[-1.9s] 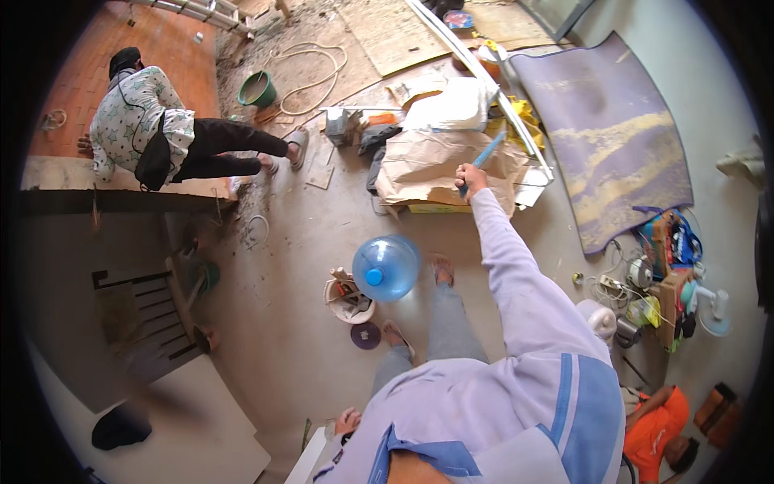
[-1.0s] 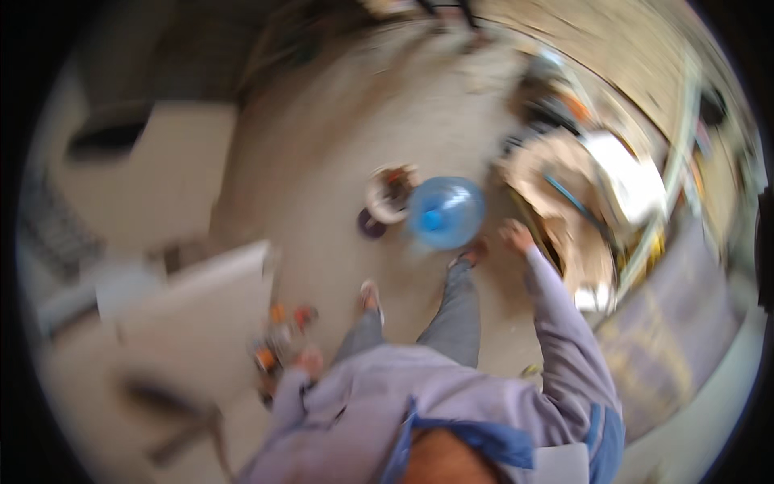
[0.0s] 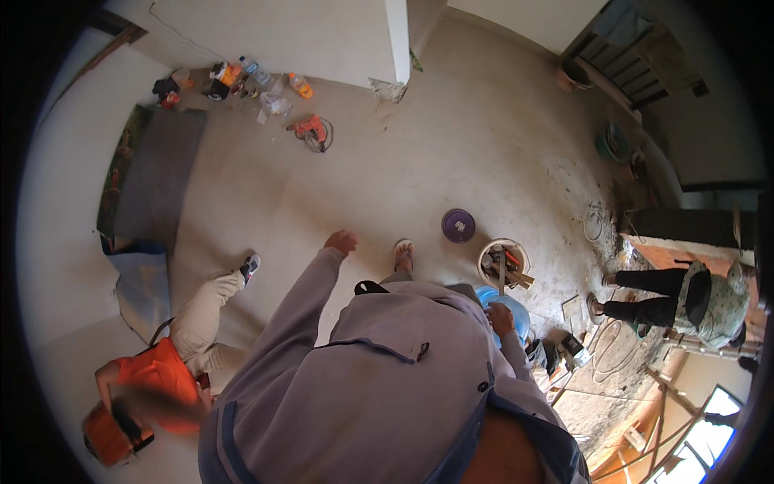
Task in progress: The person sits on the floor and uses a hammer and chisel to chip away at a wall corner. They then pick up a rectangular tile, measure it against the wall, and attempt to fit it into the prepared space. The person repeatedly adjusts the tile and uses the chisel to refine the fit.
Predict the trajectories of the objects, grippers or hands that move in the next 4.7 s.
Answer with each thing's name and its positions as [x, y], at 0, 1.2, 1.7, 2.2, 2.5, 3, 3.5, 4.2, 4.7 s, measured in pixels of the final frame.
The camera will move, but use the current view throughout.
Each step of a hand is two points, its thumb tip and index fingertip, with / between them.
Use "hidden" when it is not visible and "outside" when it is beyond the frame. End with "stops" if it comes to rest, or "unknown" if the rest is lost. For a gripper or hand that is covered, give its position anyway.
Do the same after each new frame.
left hand: [354, 238]/[356, 238] [394, 181]/[392, 182] [328, 177]/[329, 175] [347, 150]/[347, 150] [384, 104]/[383, 106] [460, 71]/[458, 73] [562, 37]/[559, 39] [603, 64]/[601, 65] [649, 101]/[646, 102]
right hand: [489, 309]/[488, 304] [502, 193]/[497, 197] [488, 204]/[488, 208] [482, 204]/[481, 205] [514, 184]/[510, 186] [553, 174]/[548, 172] [572, 143]/[569, 146] [630, 126]/[626, 125] [610, 92]/[610, 95]

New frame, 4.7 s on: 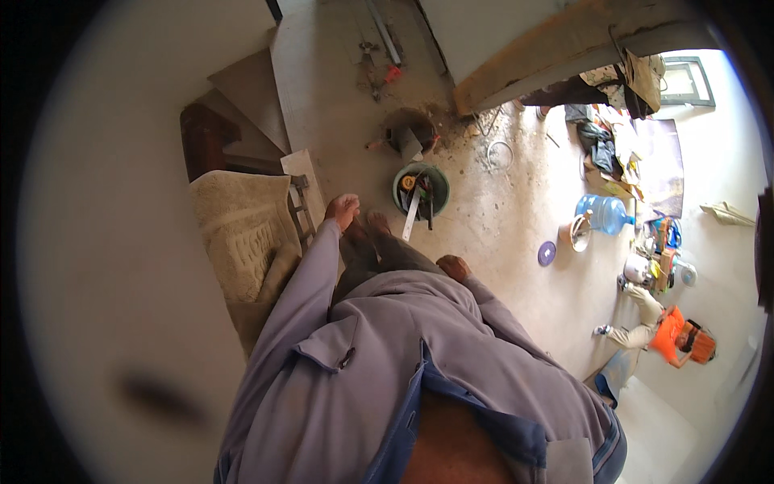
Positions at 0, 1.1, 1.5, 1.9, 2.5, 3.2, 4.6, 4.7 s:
ball-peen hammer with wooden handle: [368, 62] [368, 62] [368, 62] [368, 62] [368, 62] [362, 66] [252, 84] [253, 85]
chisel with orange-red guarded grip: [392, 75] [392, 75] [392, 75] [392, 75] [392, 75] [392, 75] [267, 71] [267, 73]
left hand: [356, 198]/[356, 199] [331, 108]/[332, 109] [276, 90]/[279, 86] [297, 15]/[296, 18] [318, 34]/[334, 31] [327, 47]/[349, 42] outside outside
right hand: [437, 270]/[436, 264] [432, 183]/[433, 185] [399, 77]/[398, 80] [373, 70]/[369, 72] [343, 68]/[343, 73] [355, 67]/[364, 70] [260, 79]/[261, 86] [261, 81]/[262, 88]

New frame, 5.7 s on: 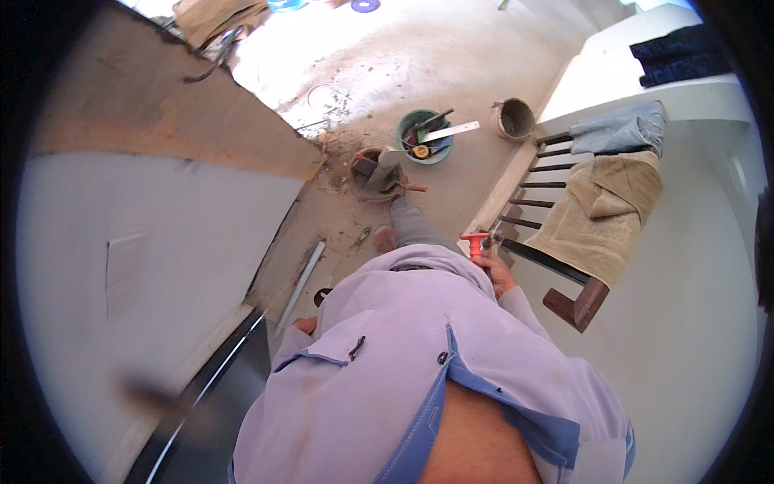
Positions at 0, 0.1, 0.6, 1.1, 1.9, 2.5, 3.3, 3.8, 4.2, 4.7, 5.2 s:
ball-peen hammer with wooden handle: [493, 261] [499, 255] [568, 185] [622, 137] [561, 88] [512, 35] outside outside outside outside outside
chisel with orange-red guarded grip: [475, 252] [480, 247] [550, 168] [605, 127] [545, 82] [505, 33] outside outside outside outside outside
rectangular beige tile with ribbed back: hidden hidden hidden [421, 128] [405, 40] outside outside outside outside outside outside
left hand: [325, 324]/[318, 326] [327, 322]/[320, 324] [349, 279]/[340, 283] [412, 157]/[407, 165] [395, 58]/[383, 67] outside outside outside outside outside outside
right hand: [477, 258]/[476, 253] [482, 250]/[480, 247] [553, 167]/[544, 167] [605, 132]/[599, 132] [546, 88]/[543, 93] [503, 34]/[501, 40] outside outside outside outside outside

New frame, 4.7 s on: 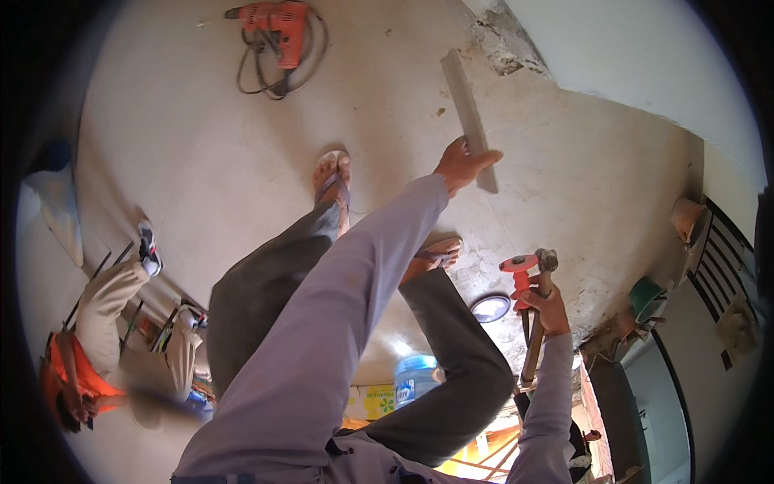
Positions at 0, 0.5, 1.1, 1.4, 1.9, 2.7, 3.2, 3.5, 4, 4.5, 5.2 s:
ball-peen hammer with wooden handle: [542, 305] [542, 243] [533, 246] [535, 244] [535, 248] [536, 251] [535, 259] [517, 246] [530, 229] [501, 213] [454, 178]
chisel with orange-red guarded grip: [522, 293] [521, 240] [514, 245] [514, 242] [514, 247] [516, 251] [519, 262] [501, 236] [498, 197] [449, 139] [441, 69]
rectangular beige tile with ribbed back: [469, 121] [511, 80] [509, 68] [508, 63] [510, 66] [504, 67] [504, 109] [498, 118] stops
left hand: [499, 156]/[488, 150] [542, 109]/[528, 96] [545, 98]/[497, 66] [538, 93]/[495, 74] [534, 96]/[498, 66] [522, 69]/[489, 42] [508, 123]/[495, 112] [499, 134]/[492, 136] [526, 180]/[507, 201] [463, 132]/[454, 148] [457, 65]/[447, 71]
right hand: [522, 297]/[525, 285] [523, 250]/[526, 238] [516, 257]/[518, 246] [516, 254]/[519, 243] [517, 257]/[521, 248] [520, 260]/[524, 252] [522, 269]/[526, 262] [502, 248]/[506, 242] [519, 226]/[523, 216] [484, 208]/[483, 200] [423, 171]/[444, 165]

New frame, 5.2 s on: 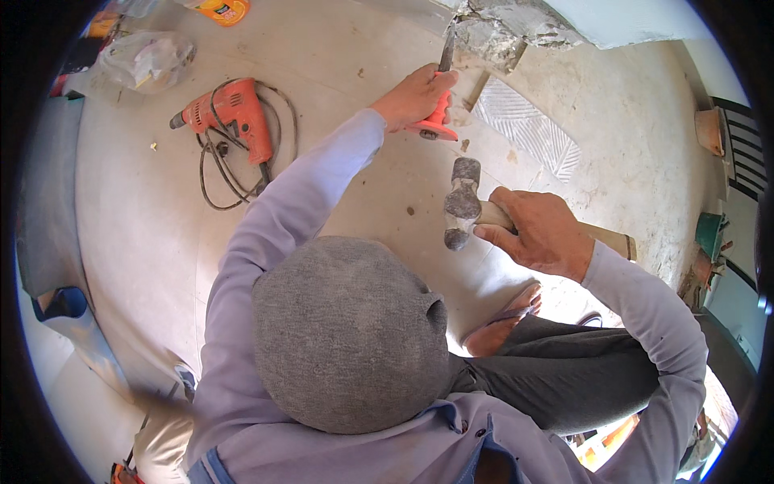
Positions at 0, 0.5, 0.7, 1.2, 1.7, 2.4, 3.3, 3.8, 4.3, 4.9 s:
ball-peen hammer with wooden handle: [525, 223] [508, 218] [510, 215] [514, 216] [594, 250] [592, 263] [594, 265] [592, 260] stops
chisel with orange-red guarded grip: [441, 91] [435, 81] [436, 80] [447, 83] [429, 84] [441, 81] [447, 75] [440, 94] [418, 74] [439, 74]
left hand: [460, 77]/[449, 91] [454, 69]/[445, 82] [455, 69]/[446, 82] [469, 84]/[449, 88] [448, 74]/[432, 88] [458, 71]/[443, 85] [460, 54]/[454, 72] [456, 91]/[434, 87] [432, 77]/[417, 72] [453, 69]/[439, 78]
right hand: [485, 231]/[504, 211] [469, 225]/[489, 209] [467, 222]/[486, 207] [471, 223]/[492, 211] [561, 256]/[574, 245] [557, 274]/[569, 263] [559, 276]/[570, 264] [556, 273]/[568, 260] stops

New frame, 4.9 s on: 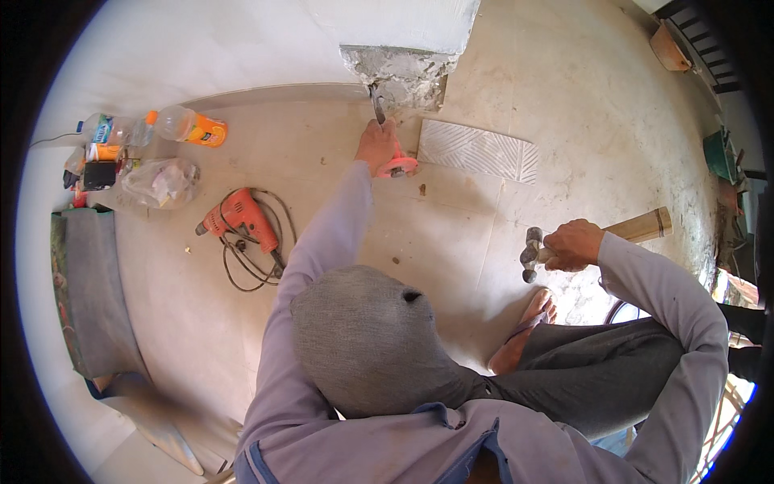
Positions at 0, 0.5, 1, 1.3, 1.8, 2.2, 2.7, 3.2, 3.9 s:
ball-peen hammer with wooden handle: [583, 242] [585, 244] [580, 242] [585, 234] [549, 252] [548, 259] [544, 262] [543, 262] [532, 237]
chisel with orange-red guarded grip: [387, 137] [388, 135] [388, 203] [347, 155] [394, 177] [386, 207] [387, 167] [370, 143] [387, 138]
left hand: [395, 129]/[390, 140] [392, 121]/[384, 133] [408, 195]/[396, 198] [365, 153]/[349, 151] [411, 171]/[395, 180] [395, 204]/[378, 204] [388, 153]/[381, 166] [383, 128]/[369, 137] [394, 118]/[387, 129]
right hand: [552, 270]/[559, 254] [552, 273]/[559, 256] [554, 273]/[562, 257] [553, 263]/[560, 246] [529, 263]/[533, 245] [523, 270]/[525, 253] [516, 270]/[519, 252] [516, 268]/[520, 250] [495, 255]/[504, 236]

